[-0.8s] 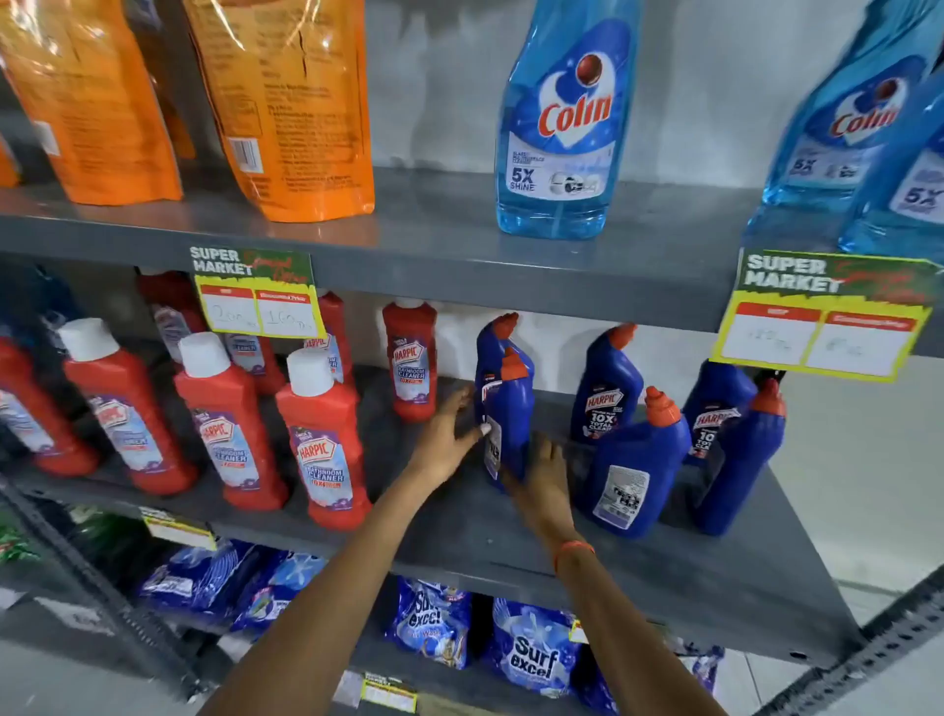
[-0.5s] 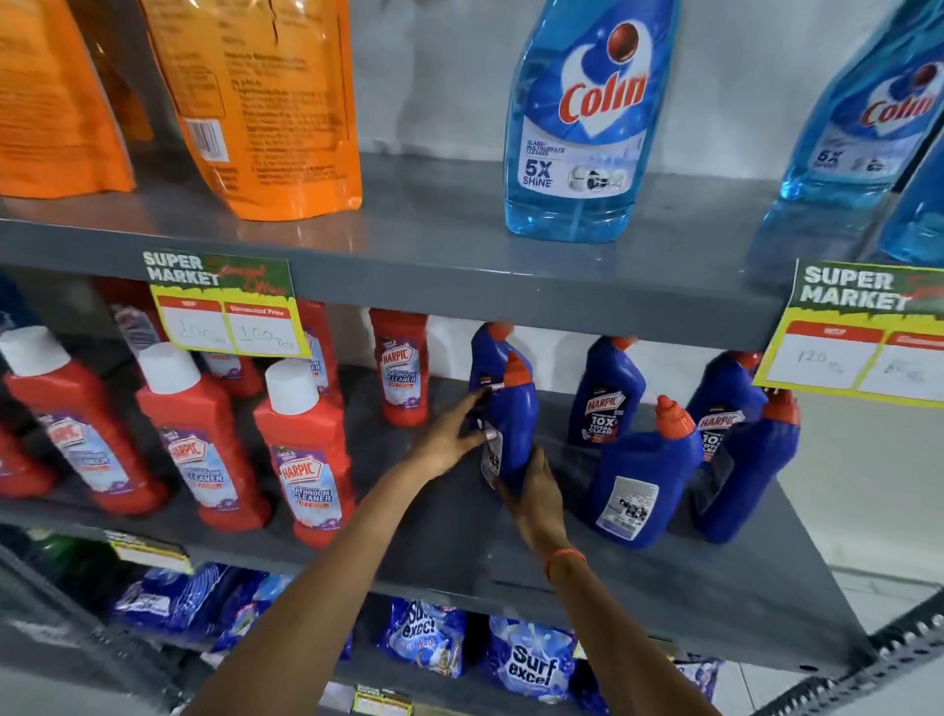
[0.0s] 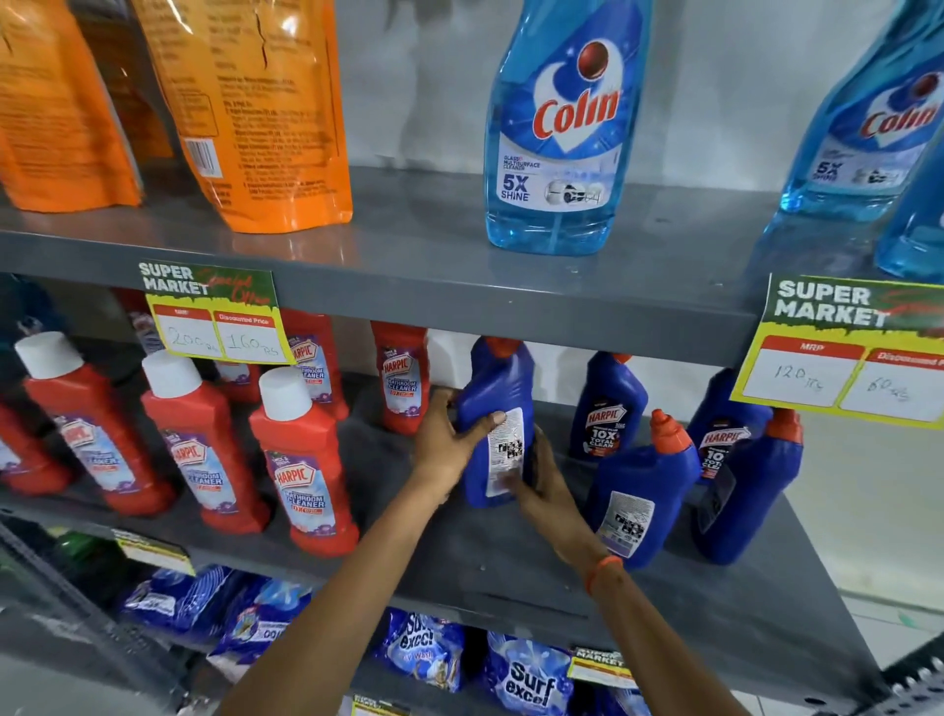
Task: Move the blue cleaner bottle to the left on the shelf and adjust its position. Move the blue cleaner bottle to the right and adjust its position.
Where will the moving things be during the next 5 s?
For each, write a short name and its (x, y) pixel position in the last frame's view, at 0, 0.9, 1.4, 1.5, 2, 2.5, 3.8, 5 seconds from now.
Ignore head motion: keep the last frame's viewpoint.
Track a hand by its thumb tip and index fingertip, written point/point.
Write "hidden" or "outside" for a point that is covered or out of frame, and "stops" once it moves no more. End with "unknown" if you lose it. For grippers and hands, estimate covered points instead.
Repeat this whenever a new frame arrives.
blue Harpic cleaner bottle: (496, 425) (486, 444) (478, 437) (468, 440) stops
blue Harpic cleaner bottle: (643, 496) (643, 496) (643, 496) (643, 496) (646, 488) (649, 507) (615, 477) (615, 477)
blue Harpic cleaner bottle: (749, 490) (749, 490) (749, 490) (749, 490) (749, 490) (749, 490) (749, 490) (773, 481)
left hand: (501, 413)/(474, 402) (485, 449)/(474, 417) (507, 456)/(437, 391) (554, 479)/(497, 404) (650, 499)/(624, 458) (634, 483)/(636, 465) (785, 499)/(742, 404) (807, 446)/(759, 446)
right hand: (498, 481)/(524, 428) (483, 492)/(491, 447) (521, 480)/(537, 437) (568, 505)/(593, 464) (594, 543)/(680, 503) (648, 556)/(640, 511) (721, 525)/(797, 506) (725, 547)/(784, 488)

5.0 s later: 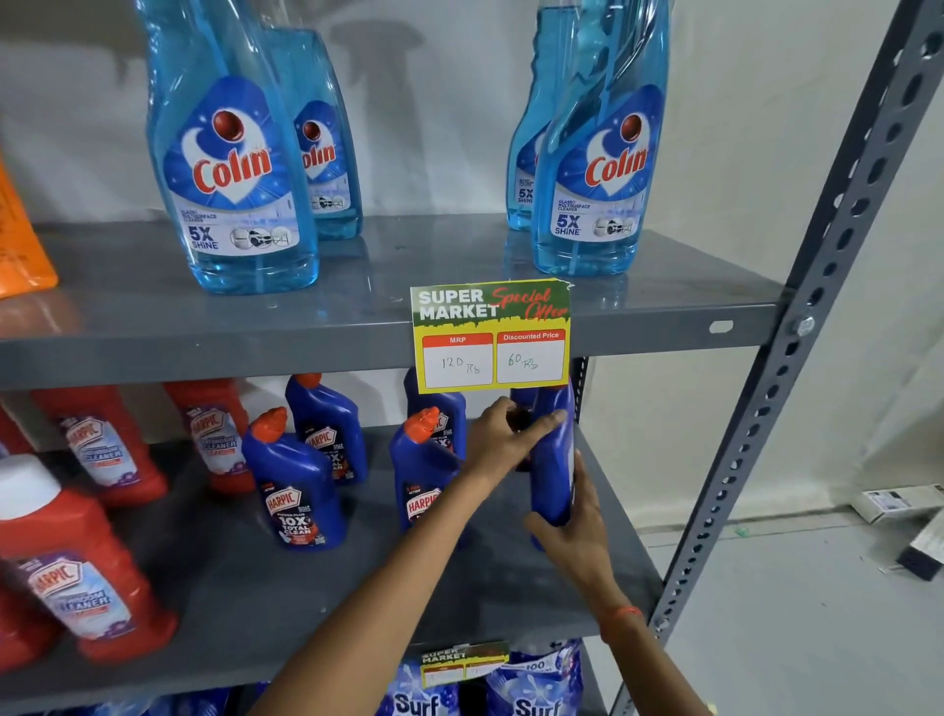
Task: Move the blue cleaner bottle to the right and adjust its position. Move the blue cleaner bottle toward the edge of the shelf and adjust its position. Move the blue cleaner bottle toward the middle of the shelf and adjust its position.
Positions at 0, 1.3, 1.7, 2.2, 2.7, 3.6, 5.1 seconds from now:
blue Harpic cleaner bottle: (423, 475) (423, 475) (423, 475) (423, 475) (423, 475) (450, 518) (454, 543)
blue Harpic cleaner bottle: (552, 449) (555, 460) (569, 487) (583, 517) (591, 515) stops
left hand: (560, 414)/(533, 423) (554, 482)/(540, 460) (564, 528)/(548, 504) (578, 566)/(557, 534) (471, 524)/(461, 501) (433, 578)/(420, 559) (293, 536)/(289, 514)
right hand: (524, 516)/(564, 452) (575, 489)/(568, 460) (596, 536)/(588, 514) (611, 568)/(601, 543) (540, 540)/(564, 479) (481, 586)/(479, 547) (316, 549)/(330, 519)

